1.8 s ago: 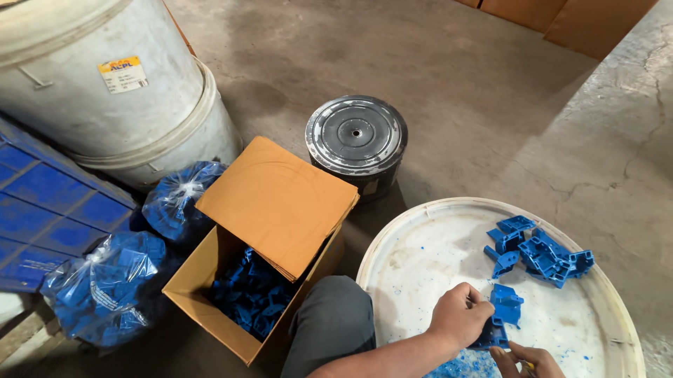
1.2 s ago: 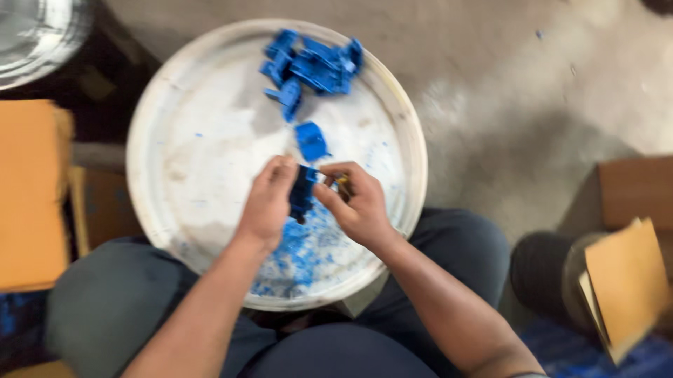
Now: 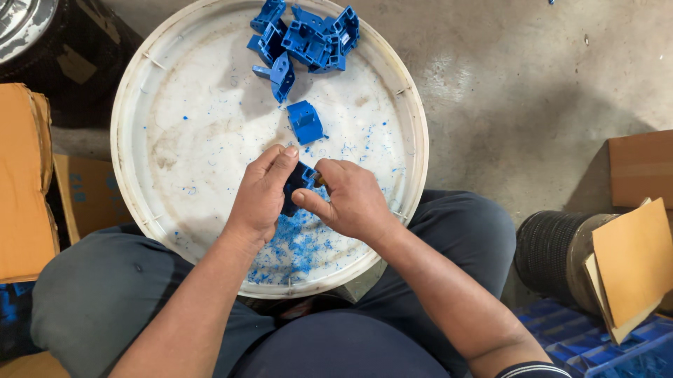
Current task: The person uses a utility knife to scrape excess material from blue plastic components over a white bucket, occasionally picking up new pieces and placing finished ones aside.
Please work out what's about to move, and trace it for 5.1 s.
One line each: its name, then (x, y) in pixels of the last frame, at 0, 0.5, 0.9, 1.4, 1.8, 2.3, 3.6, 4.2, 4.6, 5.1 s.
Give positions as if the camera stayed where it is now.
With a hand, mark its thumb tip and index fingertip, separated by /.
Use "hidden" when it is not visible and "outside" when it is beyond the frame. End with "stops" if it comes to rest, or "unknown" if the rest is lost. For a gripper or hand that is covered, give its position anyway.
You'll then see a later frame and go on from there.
blue plastic component: (299, 185) (296, 175) (302, 173) (304, 171) (295, 177) (298, 168) (293, 181) stops
left hand: (292, 149)/(293, 172) (273, 143)/(284, 169) (285, 145)/(289, 168) (287, 146)/(289, 169) (287, 153)/(284, 162) (294, 171)/(288, 161) (287, 149)/(291, 167) (289, 149)/(294, 162) stops
right hand: (293, 197)/(322, 185) (293, 196)/(319, 178) (291, 196)/(322, 176) (294, 193)/(324, 195) (295, 193)/(321, 187) (293, 196)/(326, 190) (288, 212)/(317, 178) (284, 226)/(316, 180) (285, 220)/(321, 184) (283, 219)/(317, 187)

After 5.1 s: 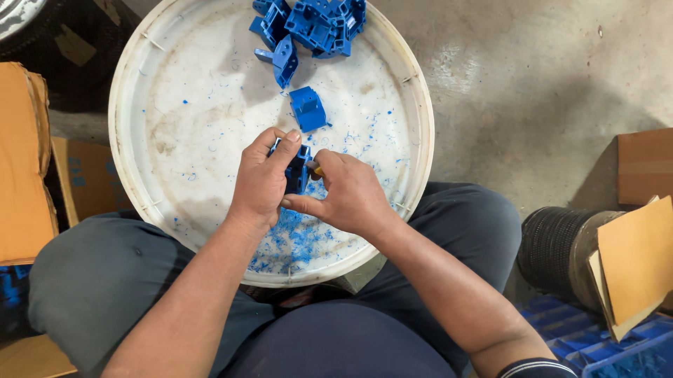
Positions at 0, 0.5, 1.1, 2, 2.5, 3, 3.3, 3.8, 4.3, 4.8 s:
blue plastic component: (297, 170) (298, 168) (298, 167) (300, 167) (300, 164) (297, 160) (291, 153) (294, 153) (294, 151) (304, 174)
yellow utility knife: (318, 171) (320, 168) (319, 168) (320, 169) (317, 175) (320, 186) (330, 166) (326, 172) (325, 176) (326, 167)
left hand: (293, 133)/(296, 148) (294, 133)/(297, 147) (293, 131)/(297, 146) (296, 130)/(300, 147) (295, 127)/(299, 144) (284, 125)/(286, 141) (267, 128)/(274, 134) (270, 129)/(277, 133) (271, 126)/(277, 133) (299, 137)/(299, 147)
right hand: (285, 206)/(320, 174) (287, 203)/(320, 172) (288, 204)/(319, 169) (288, 206)/(319, 172) (287, 204)/(324, 179) (290, 198)/(328, 194) (300, 180)/(332, 183) (299, 178)/(329, 185) (306, 173)/(322, 186) (328, 144)/(333, 151)

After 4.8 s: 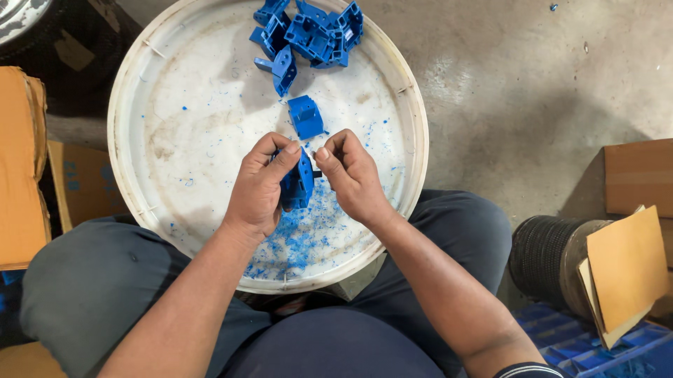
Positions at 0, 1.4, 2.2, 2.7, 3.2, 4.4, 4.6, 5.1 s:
blue plastic component: (298, 181) (285, 164) stops
left hand: (294, 145)/(293, 154) (274, 129)/(274, 146) (273, 129)/(274, 147) (280, 129)/(278, 150) (275, 128)/(275, 150) stops
right hand: (322, 152)/(326, 158) (288, 194)/(307, 170) (288, 193)/(308, 173) (290, 193)/(312, 179) (288, 193)/(310, 171) stops

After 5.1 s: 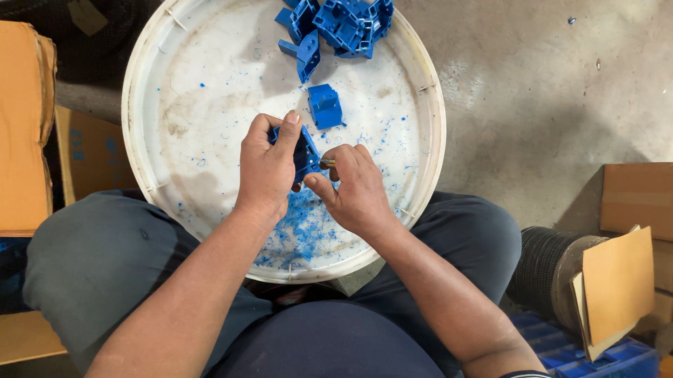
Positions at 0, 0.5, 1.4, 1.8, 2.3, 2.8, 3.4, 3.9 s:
blue plastic component: (305, 154) (304, 154) (298, 156) (299, 164) (285, 162) (286, 191) (288, 213) (297, 196)
yellow utility knife: (328, 164) (328, 163) (331, 165) (324, 172) (361, 153) (324, 174) (338, 189) (339, 190)
left hand: (293, 114)/(290, 136) (293, 115)/(290, 137) (292, 116)/(285, 139) (296, 128)/(288, 146) (289, 125)/(281, 143) (299, 152)/(295, 167) (293, 178)/(289, 190) (300, 173)/(283, 175)
right hand: (302, 182)/(327, 165) (302, 182)/(327, 165) (303, 187)/(324, 165) (298, 195)/(319, 170) (295, 180)/(314, 171) (309, 178)/(304, 164) (325, 192)/(325, 198) (311, 189)/(316, 187)

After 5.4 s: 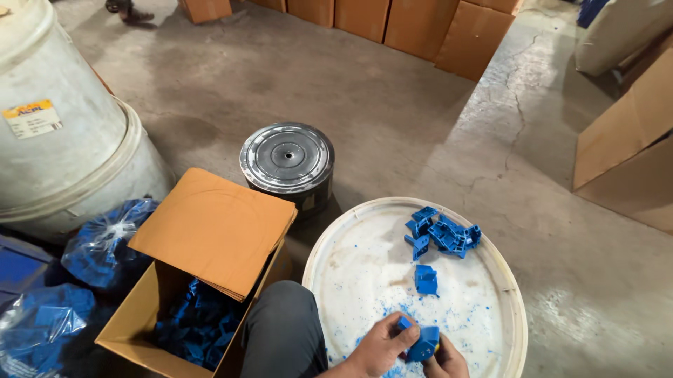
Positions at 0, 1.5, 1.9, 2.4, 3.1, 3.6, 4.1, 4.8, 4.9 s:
blue plastic component: (421, 342) (392, 342) (389, 340) (390, 342) (386, 337) (391, 342) stops
left hand: (417, 327)/(416, 329) (389, 324)/(384, 327) (384, 323)/(381, 328) (387, 323)/(380, 330) (383, 320)/(377, 327) (387, 323)/(381, 330) (389, 325)/(383, 326) (389, 315)/(383, 326) (390, 317)/(384, 327)
right hand: (421, 347)/(425, 330) outside/(398, 365) outside/(406, 363) outside/(403, 354) outside/(413, 358) outside/(404, 359) outside/(407, 361) outside/(411, 354) outside/(408, 355)

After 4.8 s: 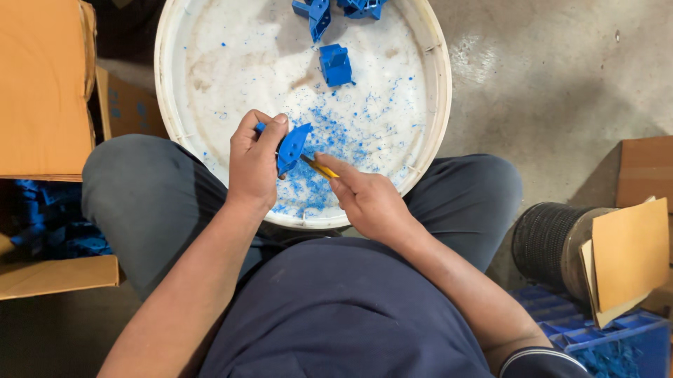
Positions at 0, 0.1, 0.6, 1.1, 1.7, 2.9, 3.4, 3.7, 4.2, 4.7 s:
blue plastic component: (291, 147) (292, 148) (300, 153) (295, 153) (292, 153) (316, 137) (317, 147) (308, 147) (288, 139) (303, 163)
yellow utility knife: (323, 169) (319, 171) (312, 180) (321, 176) (315, 182) hidden hidden hidden (346, 154) (325, 176)
left hand: (281, 117)/(277, 133) (284, 119)/(279, 134) (289, 130)/(287, 137) (286, 131)/(282, 140) (283, 131)/(279, 140) (313, 144)/(299, 146) (320, 155)/(312, 147) (302, 157)/(308, 139) (309, 170)/(296, 131) (323, 195)/(318, 154)
right hand: (332, 182)/(321, 154) (330, 184)/(317, 157) (323, 190)/(307, 167) (329, 189)/(316, 160) (327, 195)/(310, 169) unknown

